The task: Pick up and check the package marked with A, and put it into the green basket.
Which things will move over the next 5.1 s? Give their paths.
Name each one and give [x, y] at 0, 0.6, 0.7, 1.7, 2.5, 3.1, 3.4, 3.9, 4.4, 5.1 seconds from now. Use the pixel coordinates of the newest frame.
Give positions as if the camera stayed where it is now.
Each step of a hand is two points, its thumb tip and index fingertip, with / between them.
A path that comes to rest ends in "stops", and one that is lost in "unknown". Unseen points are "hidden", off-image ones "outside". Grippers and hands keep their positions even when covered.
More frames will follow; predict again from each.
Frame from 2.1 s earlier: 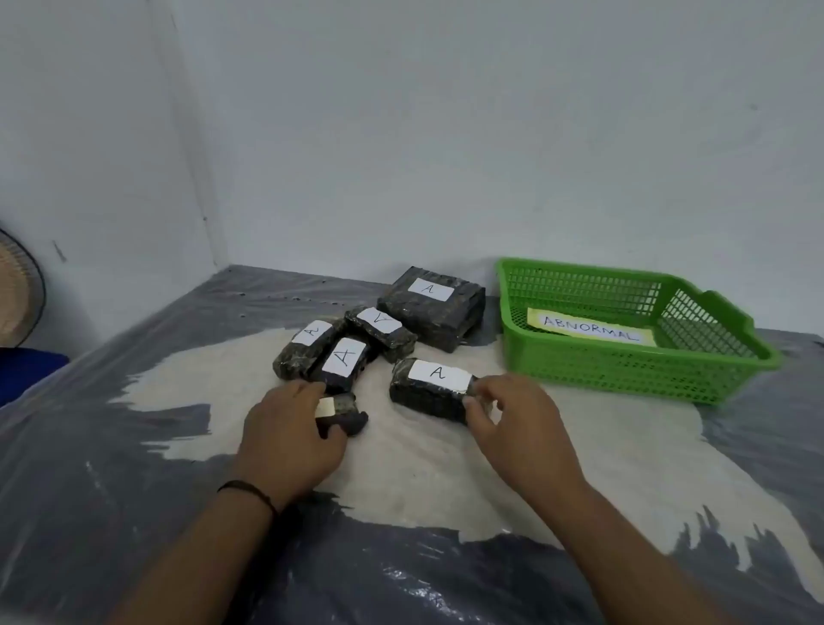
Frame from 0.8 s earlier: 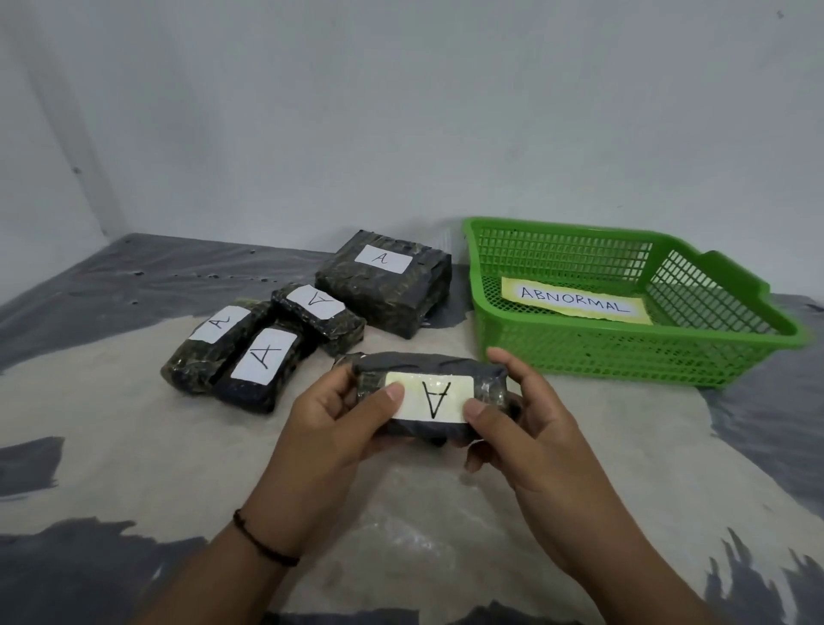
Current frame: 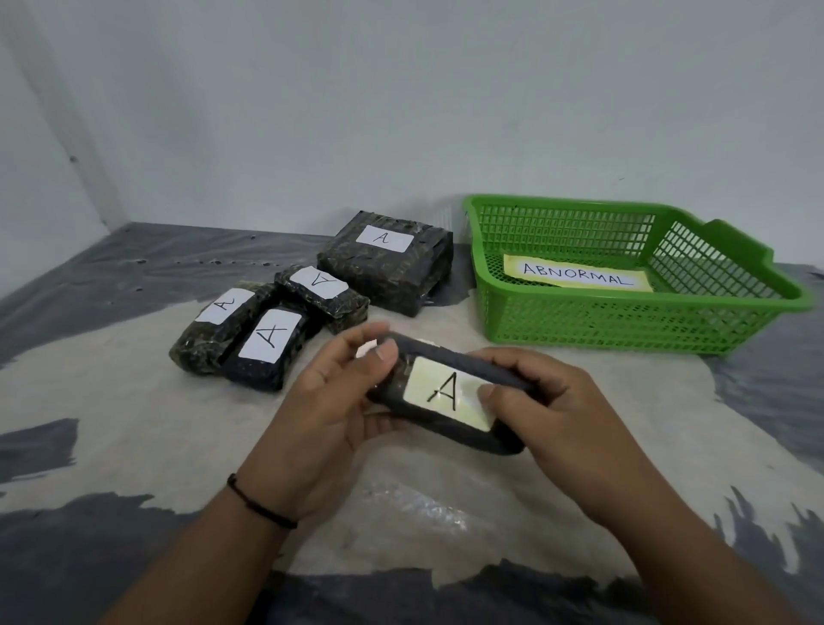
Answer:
small black package with yellowish A label: [451, 393] [440, 391] [442, 392] [438, 374] [437, 353] [453, 384] [452, 386] [448, 378] [443, 382] [450, 365]
left hand: [393, 354]/[403, 335] [426, 391]/[420, 366] [437, 396]/[423, 368] [416, 392]/[417, 347] [422, 378]/[411, 333] [421, 391]/[428, 353] [431, 388]/[429, 356] [409, 383]/[420, 346] [439, 390]/[414, 342] [443, 397]/[415, 316]
right hand: [476, 386]/[457, 373] [448, 387]/[469, 344] [447, 386]/[467, 353] [450, 390]/[474, 332] [454, 367]/[477, 307] [460, 382]/[477, 329] [446, 390]/[489, 321] [485, 364]/[497, 313] [450, 387]/[488, 308] [439, 420]/[454, 325]

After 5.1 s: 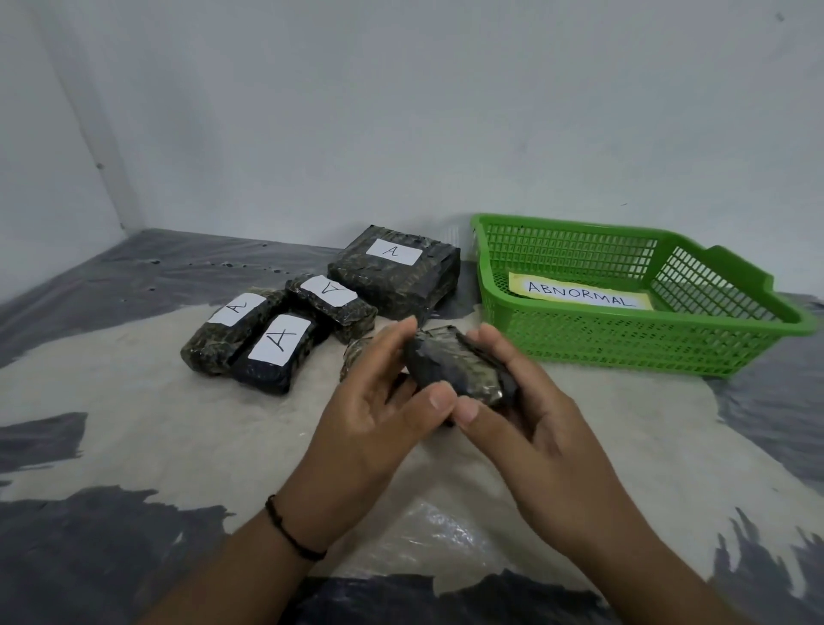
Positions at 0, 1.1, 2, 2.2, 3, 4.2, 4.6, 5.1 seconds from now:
small black package with yellowish A label: [460, 367] [450, 378] [460, 364] [456, 370] [440, 372] [434, 367] [431, 366] [433, 353]
left hand: [455, 393]/[425, 321] [452, 419]/[431, 332] [402, 359]/[416, 340] [410, 370]/[413, 345] [441, 391]/[414, 344] [446, 414]/[402, 322] [439, 420]/[422, 352] [457, 418]/[384, 302]
right hand: [449, 419]/[464, 330] [459, 401]/[450, 348] [483, 387]/[486, 342] [469, 374]/[489, 338] [479, 387]/[479, 337] [460, 393]/[453, 346] [459, 402]/[446, 358] [451, 385]/[456, 340]

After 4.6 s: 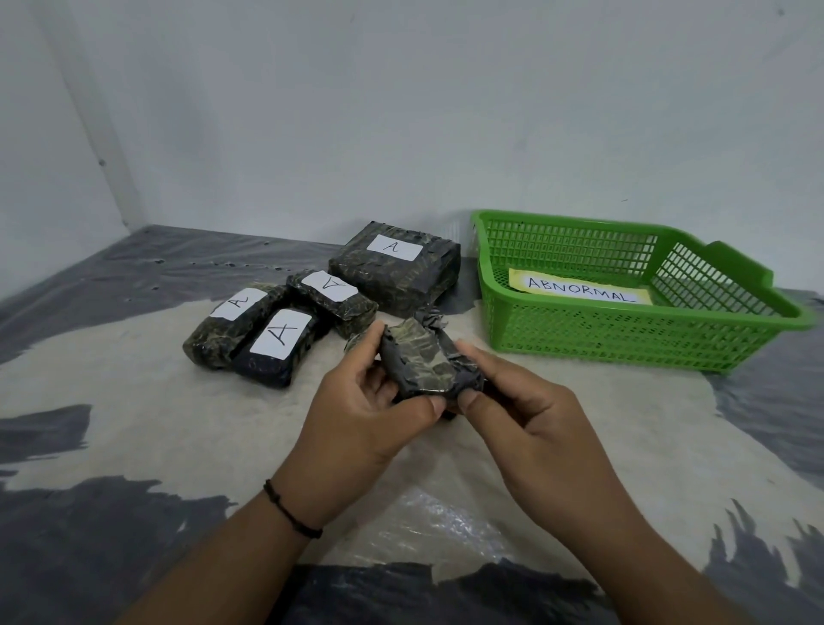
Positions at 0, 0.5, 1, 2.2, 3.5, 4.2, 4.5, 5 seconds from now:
small black package with yellowish A label: [429, 358] [431, 345] [445, 379] [453, 377] [443, 377] [536, 308] [528, 323] [674, 265]
glossy black package with white A label: [434, 398] [434, 398] [434, 398] [434, 398] [434, 398] [434, 398] [434, 398] [433, 361]
left hand: [437, 412]/[420, 344] [454, 409]/[383, 295] [423, 373]/[428, 349] [422, 384]/[432, 353] [399, 378]/[397, 329] [540, 301]/[505, 284] [538, 304]/[534, 288] [433, 345]/[426, 345]
right hand: [457, 393]/[444, 349] [449, 376]/[453, 333] [477, 378]/[470, 345] [494, 375]/[503, 309] [470, 394]/[480, 334] [525, 306]/[532, 283] [540, 366]/[525, 270] [650, 263]/[695, 259]

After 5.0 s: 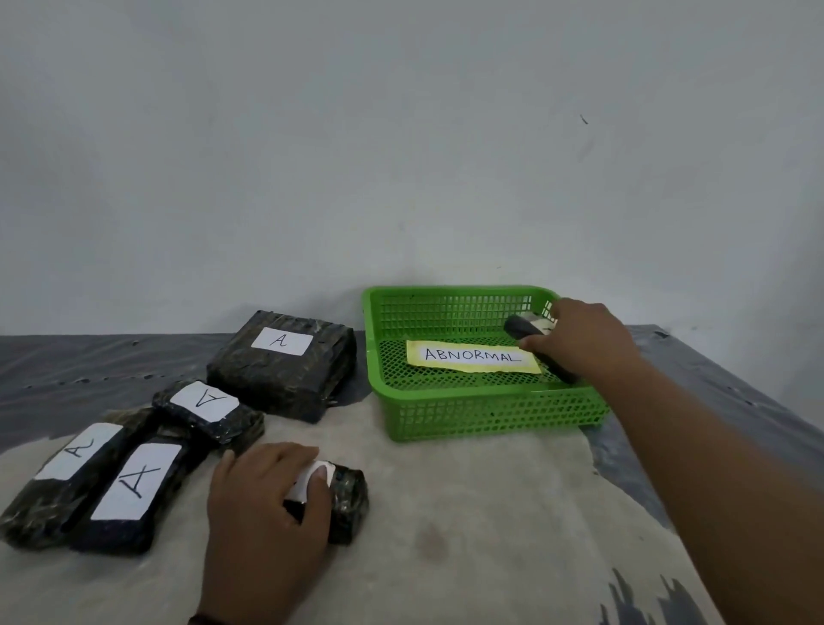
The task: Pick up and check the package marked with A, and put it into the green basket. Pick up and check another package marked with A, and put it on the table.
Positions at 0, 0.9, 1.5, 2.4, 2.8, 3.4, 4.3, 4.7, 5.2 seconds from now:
small black package with yellowish A label: [538, 340] [538, 377] stops
glossy black package with white A label: [315, 492] [315, 492] [286, 510] [295, 521] [289, 530] [296, 520] [303, 513] [293, 509] [310, 508]
left hand: [316, 470]/[314, 462] [318, 467]/[316, 458] [268, 481]/[243, 482] [266, 522]/[258, 473] [288, 521]/[261, 477] [252, 508]/[268, 477] [256, 507]/[274, 473] [252, 518]/[272, 469] [284, 547]/[277, 466]
right hand: [519, 339]/[554, 331] [524, 305]/[540, 319] [307, 572]/[345, 484] [312, 530]/[353, 462] [309, 526]/[350, 462] [346, 498]/[346, 466] [358, 481]/[340, 480] [358, 516]/[327, 480] [327, 510]/[347, 467]

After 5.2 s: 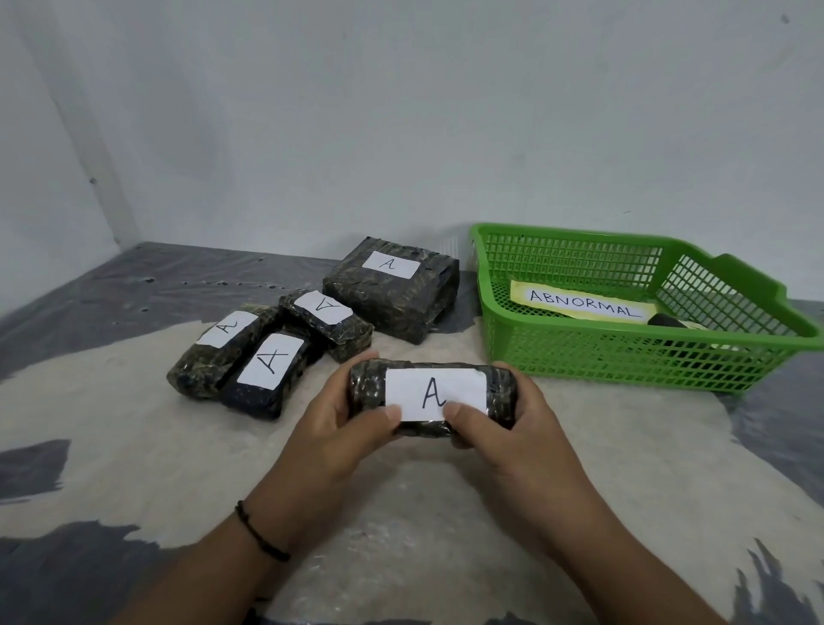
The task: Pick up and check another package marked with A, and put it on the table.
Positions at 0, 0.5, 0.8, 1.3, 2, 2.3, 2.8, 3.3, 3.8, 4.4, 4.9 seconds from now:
glossy black package with white A label: [433, 396] [428, 403] [428, 399] [429, 403] [435, 400] [429, 398] [425, 412] [416, 417] [429, 417] [431, 408] [427, 398]
left hand: [407, 426]/[397, 361] [407, 411]/[396, 366] [409, 418]/[387, 348] [411, 417]/[409, 379] [397, 418]/[398, 368] [378, 408]/[391, 368] [383, 397]/[389, 376] [401, 412]/[387, 381] [424, 414]/[401, 379] [408, 420]/[395, 366] [370, 400]/[387, 367]
right hand: [442, 408]/[461, 376] [426, 413]/[485, 347] [452, 385]/[475, 347] [455, 408]/[468, 365] [437, 411]/[475, 359] [468, 406]/[452, 376] [470, 400]/[463, 369] [442, 408]/[458, 367] [436, 409]/[471, 367] [436, 410]/[488, 343] [480, 390]/[454, 390]

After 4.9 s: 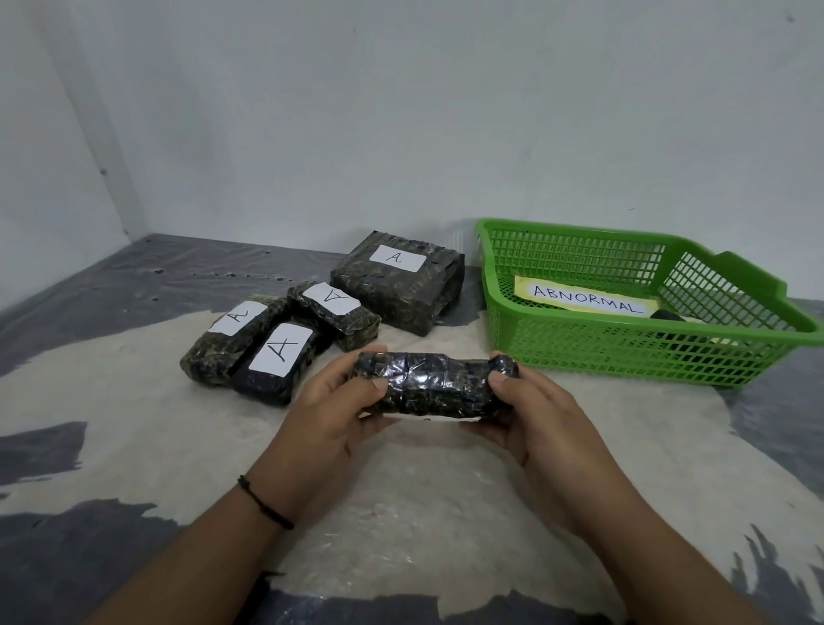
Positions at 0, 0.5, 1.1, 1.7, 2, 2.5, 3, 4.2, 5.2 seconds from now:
glossy black package with white A label: [435, 385] [440, 375] [426, 389] [423, 399] [424, 397] [427, 385] [419, 395] [436, 393] [420, 400]
left hand: [380, 386]/[396, 356] [403, 376]/[382, 335] [431, 410]/[430, 349] [420, 404]/[430, 372] [415, 401]/[431, 368] [423, 413]/[431, 355] [428, 408]/[425, 369] [423, 405]/[398, 353] [426, 394]/[385, 359]
right hand: [486, 378]/[462, 377] [474, 382]/[480, 347] [444, 414]/[432, 356] [451, 400]/[416, 376] [431, 397]/[422, 381] [427, 406]/[418, 375] [438, 396]/[418, 375] [448, 401]/[481, 343] [467, 395]/[461, 351]

